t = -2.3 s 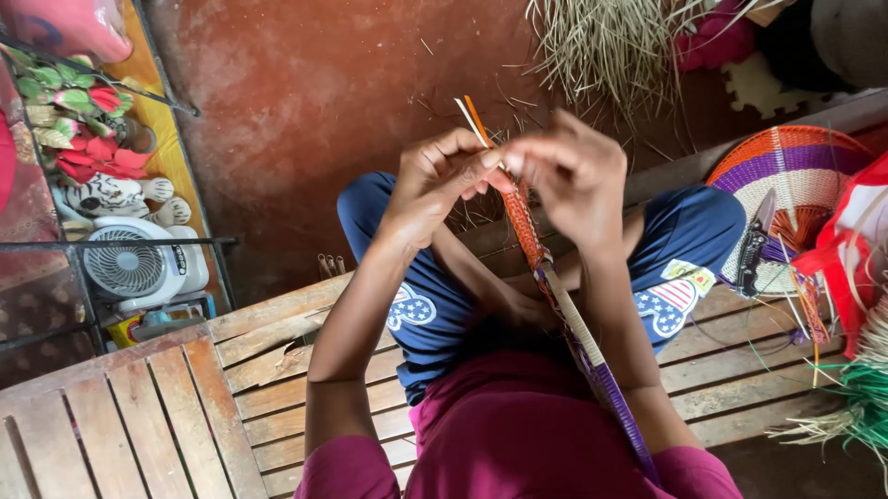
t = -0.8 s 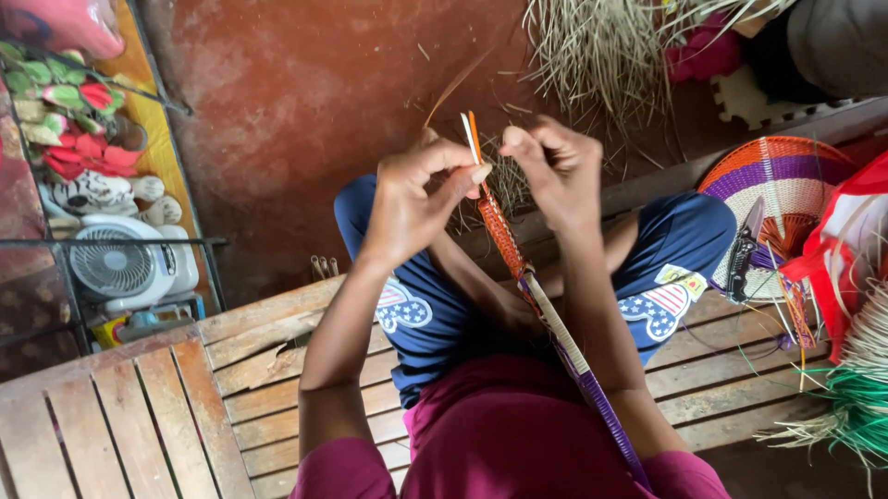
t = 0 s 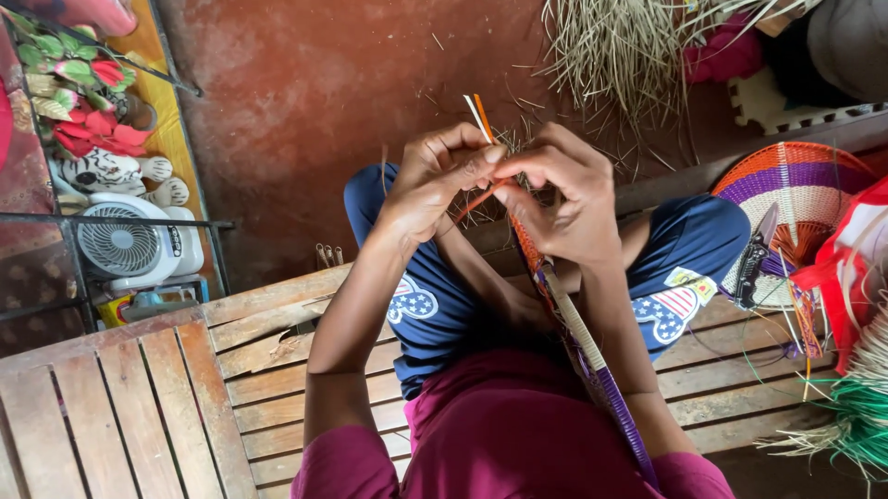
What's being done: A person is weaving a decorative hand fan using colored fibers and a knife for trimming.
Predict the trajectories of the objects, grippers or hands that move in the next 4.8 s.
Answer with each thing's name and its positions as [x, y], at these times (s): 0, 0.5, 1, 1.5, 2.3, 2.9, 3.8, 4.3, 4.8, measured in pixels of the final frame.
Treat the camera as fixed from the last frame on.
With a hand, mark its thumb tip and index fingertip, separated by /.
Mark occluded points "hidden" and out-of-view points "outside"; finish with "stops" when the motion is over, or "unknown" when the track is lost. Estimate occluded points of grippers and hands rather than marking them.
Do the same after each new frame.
woven orange, purple and cream hand fan: [577, 340] [575, 335] [577, 337] [575, 342] [578, 334] [613, 333] [703, 285] [699, 281] [651, 302]
black-handled knife: [755, 256] [755, 256] [755, 256] [755, 256] [755, 256] [755, 256] [755, 256] [768, 244] outside
left hand: [499, 151]/[500, 152] [512, 159]/[510, 155] [505, 161]/[505, 162] [505, 157]/[510, 159] [510, 144]/[512, 147] [574, 138]/[568, 149] [718, 155]/[696, 166] [737, 178]/[724, 182] [733, 192]/[719, 193]
right hand: [495, 183]/[495, 173] [510, 105]/[507, 120] [502, 198]/[513, 159] [494, 199]/[485, 186] [505, 109]/[508, 113] [832, 34]/[876, 16] [745, 208]/[741, 222] [740, 271]/[768, 242] [840, 169]/[840, 169]

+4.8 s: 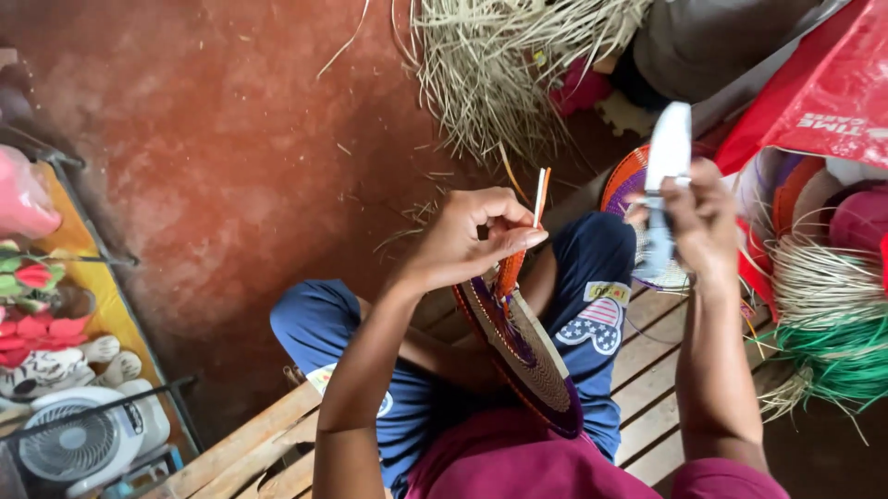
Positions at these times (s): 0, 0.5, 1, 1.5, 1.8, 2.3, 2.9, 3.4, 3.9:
woven orange, purple and cream hand fan: [519, 347] [508, 356] [502, 355] [503, 353] [507, 350] [510, 350] [498, 346] [493, 350] [488, 357]
black-handled knife: [663, 194] [563, 212] [551, 217] [541, 225] [548, 236] [549, 252] [577, 151] [663, 247] [641, 264]
left hand: [540, 237]/[535, 239] [538, 241]/[536, 240] [527, 239]/[526, 234] [534, 236]/[536, 229] [534, 231]/[533, 227] [529, 234]/[532, 237] [501, 221]/[508, 219] [492, 228]/[498, 222] [496, 234]/[499, 226]
right hand: [647, 177]/[649, 176] [560, 182]/[557, 189] [566, 166]/[558, 193] [548, 201]/[544, 215] [542, 215]/[549, 228] [533, 233]/[537, 248] [541, 169]/[585, 140] [650, 216]/[665, 226] [614, 193]/[626, 185]

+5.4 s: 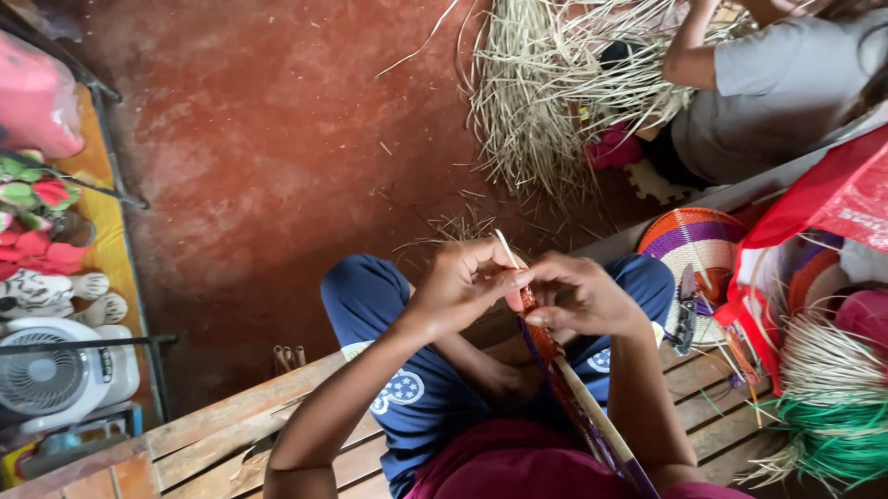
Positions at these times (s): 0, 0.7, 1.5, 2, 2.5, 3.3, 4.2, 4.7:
woven orange, purple and cream hand fan: [576, 402] [618, 404] [625, 386] [611, 383] [605, 380] [611, 381] [626, 383] [631, 391]
left hand: [529, 278]/[526, 278] [540, 256]/[540, 265] [571, 254]/[563, 264] [559, 262]/[554, 262] [559, 251]/[551, 247] [560, 256]/[558, 261] [573, 259]/[569, 264] [564, 255]/[562, 259]
right hand: [524, 321]/[519, 284] [556, 284]/[541, 277] [595, 247]/[588, 259] [577, 209]/[572, 225] [562, 219]/[552, 237] [567, 277]/[577, 250] [592, 236]/[591, 242] [570, 231]/[570, 239]

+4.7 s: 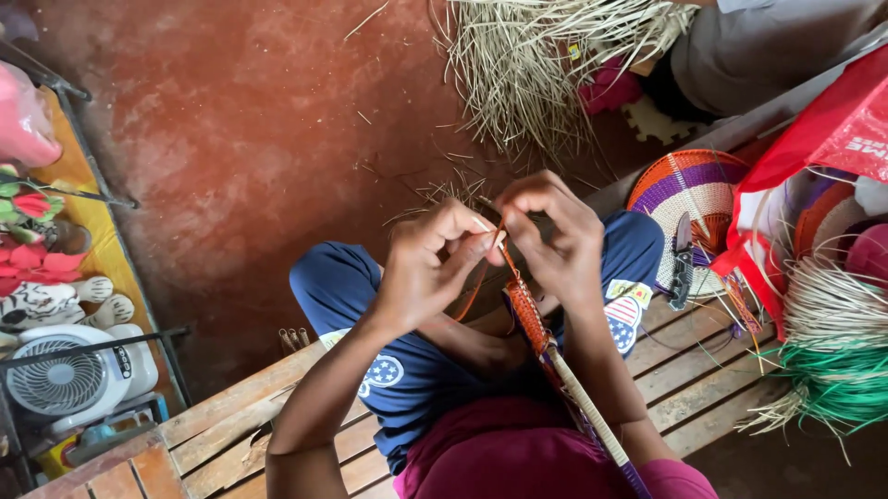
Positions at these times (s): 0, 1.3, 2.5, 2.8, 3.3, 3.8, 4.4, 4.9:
woven orange, purple and cream hand fan: [569, 381] [547, 386] [560, 388] [554, 382] [551, 382] [539, 381] [523, 384] [518, 382]
left hand: [494, 238]/[491, 243] [490, 237]/[486, 242] [474, 239]/[471, 243] [481, 232]/[475, 234] [466, 234]/[468, 238] [464, 237]/[463, 243] [448, 241]/[448, 244] [437, 238]/[439, 241]
right hand: [501, 210]/[504, 218] [473, 176]/[480, 194] [486, 240]/[485, 244] [451, 198]/[455, 207] [455, 272]/[455, 275] [466, 174]/[475, 193] [462, 245]/[465, 241] [456, 268]/[432, 258]

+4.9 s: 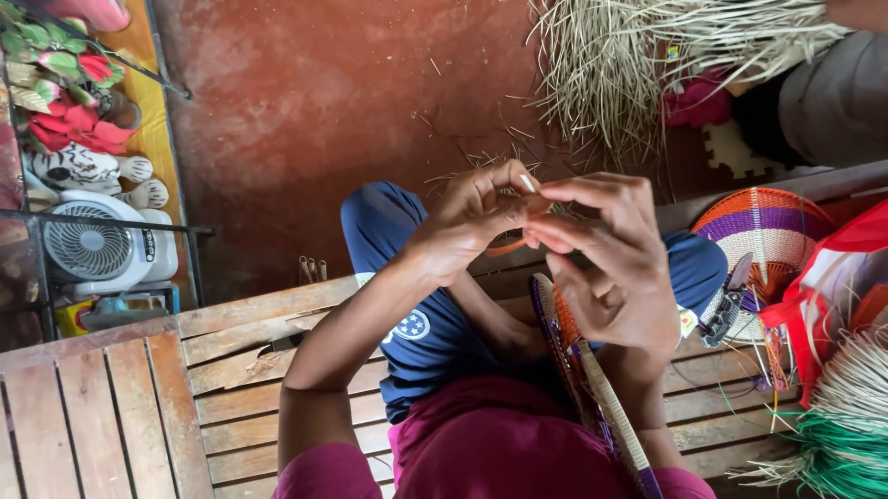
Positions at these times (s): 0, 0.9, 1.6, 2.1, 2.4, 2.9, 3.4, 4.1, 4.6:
woven orange, purple and cream hand fan: [588, 377] [593, 380] [605, 382] [609, 373] [622, 378] [551, 241] [618, 220] [593, 229] [560, 237]
left hand: [540, 208]/[535, 211] [554, 210]/[545, 221] [556, 239]/[550, 219] [552, 242]/[535, 244] [566, 260]/[535, 248] [615, 260]/[583, 268] [651, 231]/[642, 241] [614, 240]/[618, 243] [573, 220]/[578, 214]
right hand: [552, 244]/[533, 227] [561, 204]/[549, 218] [543, 228]/[537, 239] [571, 233]/[549, 237] [600, 472]/[612, 482] [619, 343]/[628, 264] [577, 255]/[620, 201] [590, 233]/[596, 224] [566, 217]/[567, 196]

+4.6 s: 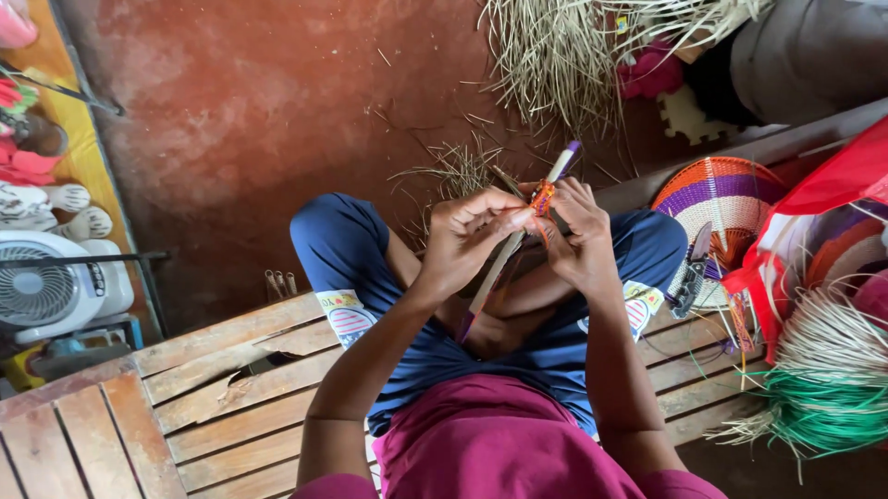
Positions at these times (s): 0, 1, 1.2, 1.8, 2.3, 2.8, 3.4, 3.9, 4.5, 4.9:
woven orange, purple and cream hand fan: [519, 238] [527, 250] [538, 228] [532, 142] [504, 121] [526, 135] [621, 230] [615, 231] [552, 208] [549, 223]
black-handled knife: [692, 270] [692, 270] [692, 270] [692, 270] [692, 270] [695, 271] [686, 265] [701, 278] [643, 296] [634, 299]
left hand: [530, 219]/[534, 213] [583, 219]/[582, 195] [616, 238]/[619, 215] [641, 242]/[660, 237] [646, 252]/[652, 249] [638, 258]/[641, 254] [632, 256]/[648, 239] [631, 275]/[655, 261] [612, 291]/[647, 274] [609, 302]/[645, 286]
right hand: [522, 217]/[522, 194] [565, 231]/[564, 216] [587, 235]/[585, 223] [697, 271]/[700, 257] [660, 260]/[663, 262] [709, 263]/[718, 265] [681, 268]/[702, 265] [719, 266]/[712, 262] [648, 289]/[627, 289] [640, 288]/[619, 301]

